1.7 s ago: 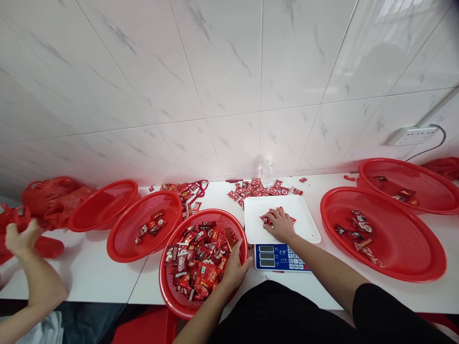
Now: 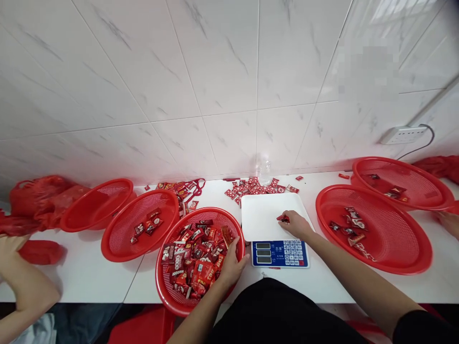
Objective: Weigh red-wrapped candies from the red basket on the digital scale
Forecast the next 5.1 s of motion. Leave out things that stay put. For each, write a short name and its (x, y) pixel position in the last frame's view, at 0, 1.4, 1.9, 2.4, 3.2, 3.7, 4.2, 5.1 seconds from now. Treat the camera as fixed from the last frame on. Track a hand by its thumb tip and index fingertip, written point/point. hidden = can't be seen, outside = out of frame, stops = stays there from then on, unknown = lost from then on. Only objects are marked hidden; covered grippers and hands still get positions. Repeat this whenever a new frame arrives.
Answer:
handful of red-wrapped candies: (283, 219) (272, 216) (274, 216) (274, 216) (269, 214) (269, 210) (264, 208) (273, 225)
small red-wrapped candy: hidden (307, 295) (299, 286) (292, 279) hidden hidden hidden hidden
right hand: (281, 221)/(282, 220) (274, 220)/(273, 211) unknown

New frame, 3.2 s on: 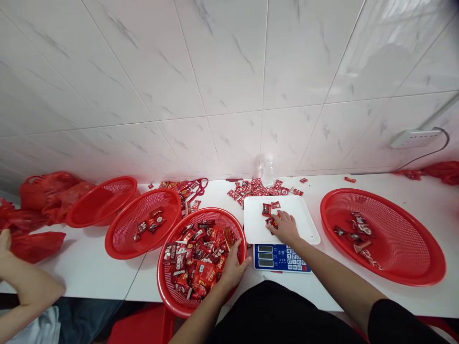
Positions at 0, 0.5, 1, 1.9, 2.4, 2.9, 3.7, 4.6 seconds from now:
handful of red-wrapped candies: (272, 216) (272, 213) (266, 210) (276, 228) (275, 229) (269, 213) (269, 214) (250, 241)
left hand: (248, 258)/(241, 240) (247, 258)/(241, 240) (247, 259)/(240, 240) (247, 258)/(241, 239) (247, 258)/(240, 240) (247, 259)/(240, 240) (247, 259)/(240, 240) (245, 231)/(261, 234)
right hand: (268, 224)/(271, 216) (270, 219)/(272, 217) (263, 213)/(267, 205) (274, 226)/(277, 226) (275, 227)/(278, 228) (272, 211)/(273, 208) (274, 214)/(275, 216) (244, 245)/(243, 235)

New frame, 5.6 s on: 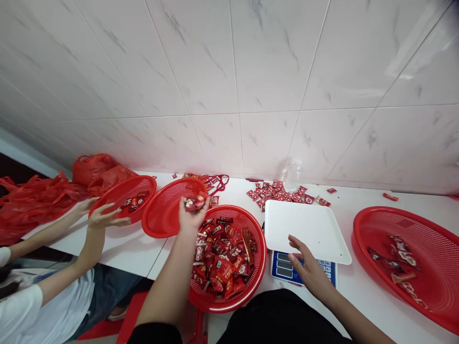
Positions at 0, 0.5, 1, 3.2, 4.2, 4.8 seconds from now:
handful of red-wrapped candies: (194, 203) (175, 214) stops
long gold-wrapped snack bar: (247, 245) (247, 245) (250, 240) hidden (300, 267) (325, 234)
left hand: (184, 198)/(193, 193) (235, 221)/(234, 215) (247, 248)/(245, 235) (252, 236)/(250, 238) (298, 279)/(297, 286) (252, 244)/(247, 227)
right hand: (291, 254)/(290, 237) (293, 256)/(292, 240) (303, 265)/(298, 250) (325, 285)/(319, 267) (299, 274)/(295, 276) (328, 243)/(321, 246)

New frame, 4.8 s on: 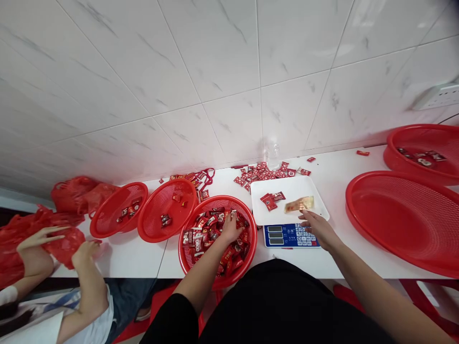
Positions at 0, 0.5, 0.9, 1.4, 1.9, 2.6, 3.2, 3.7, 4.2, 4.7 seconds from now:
dark red candy packets: hidden hidden (233, 211) (269, 197) (281, 214) (281, 214) (281, 214) (281, 214) (277, 208) (281, 199)
small bright red candy: hidden hidden hidden hidden hidden (239, 221) (250, 204) (264, 202) stops
left hand: (243, 227)/(236, 213) (240, 222)/(237, 214) (231, 211)/(233, 209) (273, 197)/(276, 195) (245, 210)/(243, 204) (241, 227)/(242, 226) (248, 204)/(246, 206) (258, 220)/(251, 205) (257, 232)/(246, 214) (257, 232)/(247, 214)
right hand: (303, 210)/(299, 214) (299, 225)/(295, 223) (293, 226)/(290, 226) (296, 227)/(292, 226) (296, 231)/(292, 229) (293, 236)/(289, 234) (290, 235)/(286, 233) (285, 224)/(287, 209) (268, 212)/(269, 197) (279, 201)/(278, 198)

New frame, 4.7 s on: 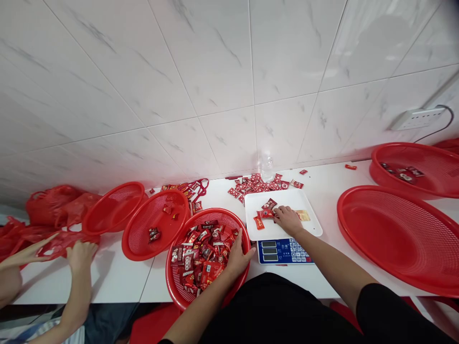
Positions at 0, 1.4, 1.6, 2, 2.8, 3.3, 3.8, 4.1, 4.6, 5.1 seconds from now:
long gold-wrapped snack bar: (296, 215) (369, 238) stops
few red candy packets: (268, 208) (266, 210) (262, 213) (269, 222) (330, 233) (379, 241) stops
dark red candy packets: (276, 214) (394, 263) stops
bunch of red candy packets: hidden hidden hidden hidden hidden hidden hidden hidden (215, 228) (243, 224)
left hand: (252, 249)/(242, 229) (252, 249)/(241, 229) (252, 250)/(241, 229) (252, 250)/(241, 230) (218, 232)/(212, 223) (228, 231)/(220, 225) (241, 254)/(242, 241) (236, 243)/(237, 239) (220, 227)/(217, 222) (243, 219)/(241, 217)
right hand: (274, 215)/(273, 212) (269, 211)/(272, 200) (257, 219)/(260, 205) (269, 224)/(270, 222) unknown

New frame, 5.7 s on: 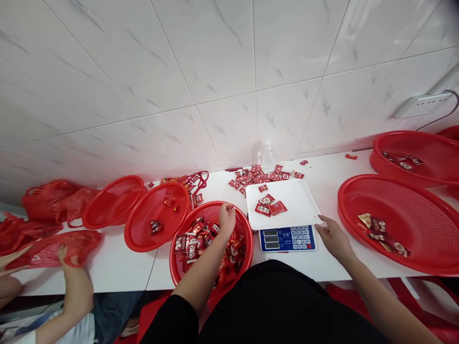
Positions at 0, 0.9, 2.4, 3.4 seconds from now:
red-wrapped candy: hidden hidden (232, 224) (259, 215)
left hand: (235, 209)/(233, 205) (242, 243)/(242, 240) (236, 225)/(237, 225) unknown
right hand: (317, 225)/(318, 217) (294, 236)/(292, 223) stops

